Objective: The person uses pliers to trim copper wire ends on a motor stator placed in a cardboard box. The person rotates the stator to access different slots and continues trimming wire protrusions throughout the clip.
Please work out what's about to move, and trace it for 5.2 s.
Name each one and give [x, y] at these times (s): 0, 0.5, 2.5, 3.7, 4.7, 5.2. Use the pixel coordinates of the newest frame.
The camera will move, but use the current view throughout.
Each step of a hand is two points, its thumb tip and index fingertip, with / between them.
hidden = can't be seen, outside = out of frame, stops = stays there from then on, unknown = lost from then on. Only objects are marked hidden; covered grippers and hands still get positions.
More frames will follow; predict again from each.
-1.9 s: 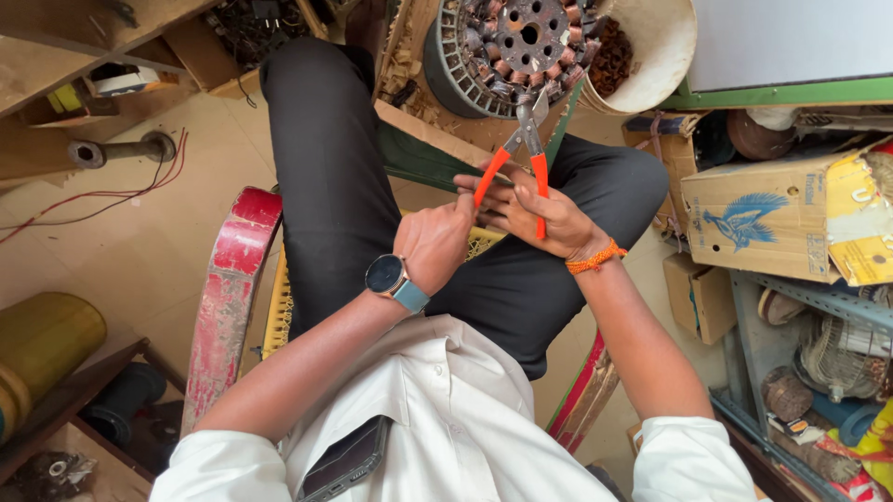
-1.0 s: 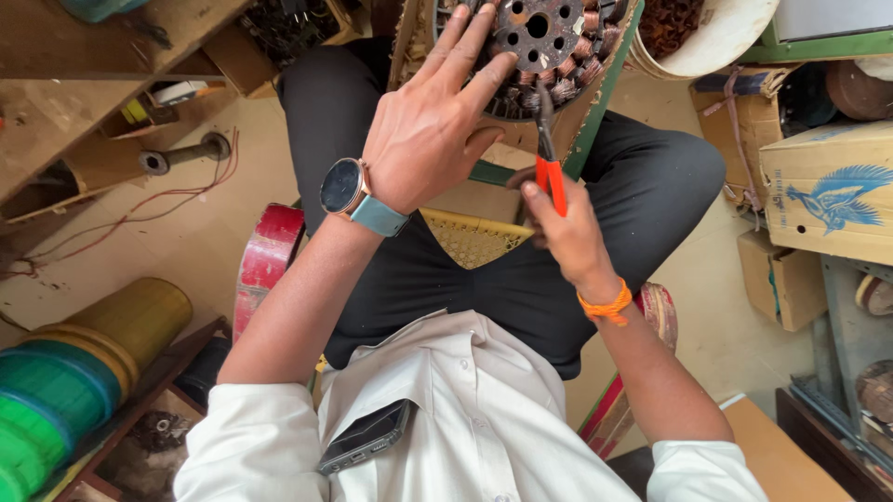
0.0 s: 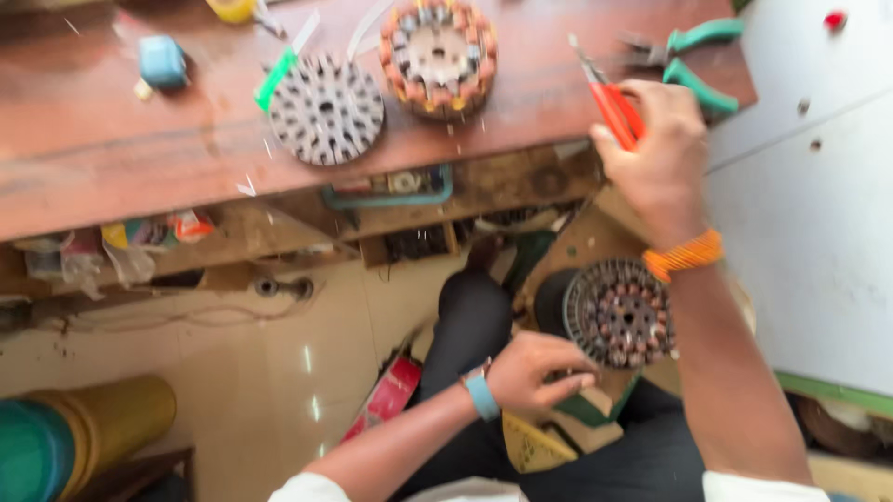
red-handled wire cutters: [608, 98] [563, 38] stops
motor stator with cut copper windings: [628, 315] [628, 315] [628, 315] [610, 309] [625, 326] [619, 322]
left hand: [590, 383]/[593, 372] [558, 308]/[561, 307] outside [581, 350]/[619, 276] [570, 354]/[671, 299] [590, 365]/[678, 313]
right hand: [595, 124]/[622, 81] [761, 321]/[751, 314] outside/[795, 496] [594, 414]/[586, 404] [563, 417]/[555, 403] [601, 413]/[593, 400]

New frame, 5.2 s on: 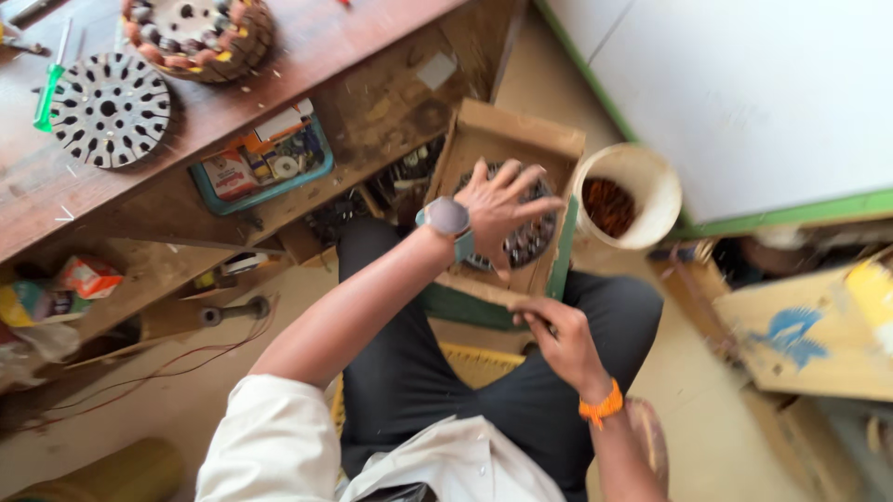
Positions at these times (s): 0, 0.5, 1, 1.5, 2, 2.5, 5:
teal-handled long-nose pliers: outside outside [608, 54] [552, 309] [539, 294] [549, 289] [532, 292]
motor stator with cut copper windings: [513, 223] [504, 216] [504, 216] [507, 212] [493, 201] [498, 205] [498, 210]
left hand: [508, 274]/[565, 195] [426, 186]/[437, 174] [395, 155]/[419, 158] [498, 215]/[474, 155] [490, 185]/[478, 150] [526, 197]/[532, 158] [512, 195]/[500, 158]
right hand: [529, 313]/[518, 305] outside [674, 85]/[693, 58] [564, 318]/[570, 292] [549, 309]/[555, 283] [567, 310]/[569, 286] [532, 311]/[521, 326]

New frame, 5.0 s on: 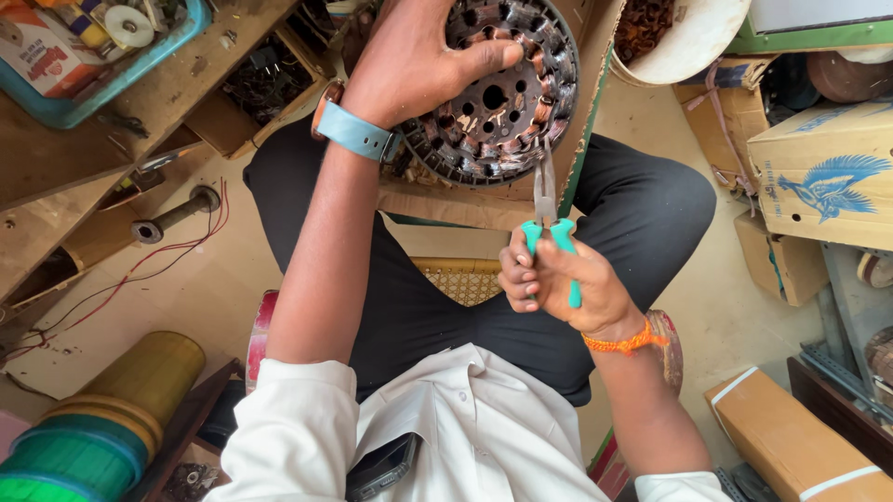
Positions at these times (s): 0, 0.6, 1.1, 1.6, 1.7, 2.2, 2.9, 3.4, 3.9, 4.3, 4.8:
teal-handled long-nose pliers: [547, 227] [540, 203] [531, 225] [524, 206] [521, 209] [531, 216] [781, 77] [834, 76] [828, 170] [809, 198] [851, 195]
left hand: [514, 56]/outside [515, 51]/outside [517, 48]/outside [516, 51]/outside [517, 50]/outside [520, 47]/outside [526, 45]/outside [453, 306]/[487, 286] [475, 304]/[517, 292] [502, 282]/[541, 262] [509, 270]/[544, 250]
right hand: [544, 245]/[530, 259] [517, 209]/[524, 190] [533, 228]/[501, 243] [500, 209]/[492, 214] [501, 217]/[490, 221] [516, 228]/[498, 223] [763, 50]/[757, 65] [876, 78]/[861, 69] [850, 180]/[851, 172] [829, 192]/[833, 195] [871, 200]/outside

